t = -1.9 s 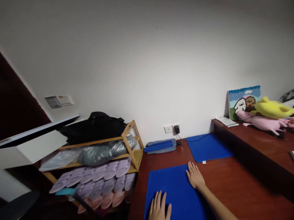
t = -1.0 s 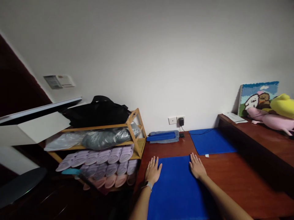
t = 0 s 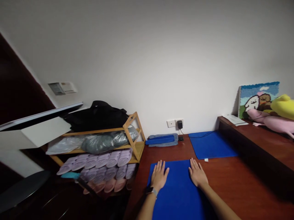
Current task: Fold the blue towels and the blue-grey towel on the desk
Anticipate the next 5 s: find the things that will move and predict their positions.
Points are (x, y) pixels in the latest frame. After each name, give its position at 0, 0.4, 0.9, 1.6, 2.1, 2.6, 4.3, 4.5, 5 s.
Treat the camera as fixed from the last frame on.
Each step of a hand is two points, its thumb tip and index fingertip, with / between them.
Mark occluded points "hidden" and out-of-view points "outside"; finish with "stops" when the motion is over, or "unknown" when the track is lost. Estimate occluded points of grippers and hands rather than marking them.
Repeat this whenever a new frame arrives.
left hand: (169, 168)/(165, 161) (161, 167)/(159, 159) (180, 170)/(177, 162) (159, 169)/(155, 162) (189, 176)/(185, 167) (158, 179)/(154, 170) (206, 216)/(196, 189) (197, 208)/(199, 197) (171, 194)/(168, 179)
right hand: (189, 167)/(190, 159) (189, 167)/(190, 159) (190, 167)/(190, 159) (191, 171)/(192, 163) (192, 172)/(192, 163) (191, 174)/(193, 165) outside/(189, 193) outside/(192, 190) (195, 189)/(196, 176)

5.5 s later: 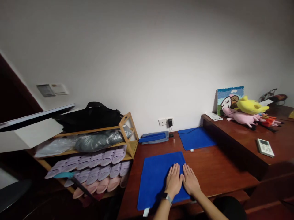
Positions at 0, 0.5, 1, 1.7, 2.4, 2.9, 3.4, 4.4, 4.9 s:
left hand: (181, 174)/(180, 164) (154, 182)/(149, 172) (153, 182)/(149, 173) (182, 180)/(179, 170) (149, 196)/(145, 184) (158, 190)/(156, 178) (165, 195)/(162, 183) (173, 173)/(170, 165) (151, 174)/(146, 168)
right hand: (182, 175)/(183, 166) (182, 174)/(183, 165) (184, 181)/(184, 171) (186, 181)/(185, 171) (185, 188)/(186, 177) (186, 188)/(186, 177) (187, 189)/(186, 178) (183, 173)/(183, 164) (182, 173)/(184, 165)

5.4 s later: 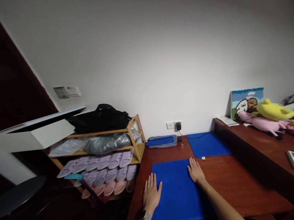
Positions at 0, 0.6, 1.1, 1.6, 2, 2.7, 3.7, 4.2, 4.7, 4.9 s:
left hand: (160, 183)/(154, 174) (186, 168)/(183, 161) (160, 168)/(157, 162) (191, 168)/(189, 161) (163, 167)/(160, 161) (163, 166)/(160, 159) (163, 182)/(158, 173) (177, 181)/(174, 171) (167, 188)/(161, 178) (158, 192)/(154, 181)
right hand: (188, 166)/(190, 159) (189, 167)/(190, 159) (188, 166)/(190, 159) (189, 168)/(188, 160) (189, 166)/(190, 159) (190, 171)/(191, 164) (192, 175)/(193, 167) (193, 183)/(194, 173) stops

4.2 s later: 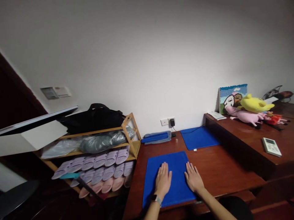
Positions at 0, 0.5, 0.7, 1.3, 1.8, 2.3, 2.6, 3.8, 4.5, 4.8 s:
left hand: (170, 172)/(168, 163) (161, 178)/(156, 171) (154, 182)/(150, 174) (157, 181)/(154, 171) (177, 186)/(173, 174) (152, 196)/(148, 184) (152, 194)/(150, 183) (154, 203)/(152, 190) (185, 175)/(182, 166) (157, 181)/(153, 173)
right hand: (185, 172)/(186, 164) (185, 173)/(186, 164) (185, 173)/(187, 164) (189, 184)/(189, 173) (189, 185)/(189, 174) (190, 188)/(191, 177) (190, 191)/(191, 179) (189, 180)/(190, 171) stops

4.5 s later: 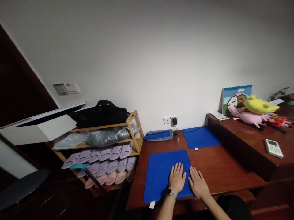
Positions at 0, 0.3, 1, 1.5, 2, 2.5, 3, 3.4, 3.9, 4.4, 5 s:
left hand: (185, 172)/(183, 164) (159, 176)/(154, 168) (158, 177)/(154, 169) (178, 167)/(175, 160) (159, 168)/(154, 162) (158, 168)/(154, 161) (184, 157)/(182, 152) (161, 158)/(158, 153) (173, 156)/(171, 150) (171, 157)/(168, 152) (157, 157)/(155, 152)
right hand: (188, 178)/(188, 168) (188, 179)/(189, 170) (184, 168)/(186, 160) (185, 168)/(186, 161) (184, 164)/(186, 158) (182, 158)/(184, 152) stops

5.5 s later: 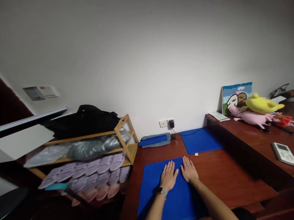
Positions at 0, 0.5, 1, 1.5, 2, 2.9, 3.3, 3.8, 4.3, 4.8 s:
left hand: (177, 170)/(175, 162) (150, 175)/(147, 168) (171, 183)/(168, 171) (150, 188)/(145, 179) (149, 186)/(145, 177) (160, 207)/(156, 192) (149, 216)/(145, 200) (192, 208)/(190, 190) (150, 216)/(146, 199) (152, 213)/(147, 198)
right hand: (182, 166)/(183, 158) (182, 166)/(184, 158) (182, 166)/(184, 158) (182, 165)/(184, 158) (187, 195)/(188, 182) (189, 197)/(189, 183) (191, 203)/(191, 188) (193, 205)/(191, 190) (192, 205)/(191, 191) (187, 188)/(187, 176)

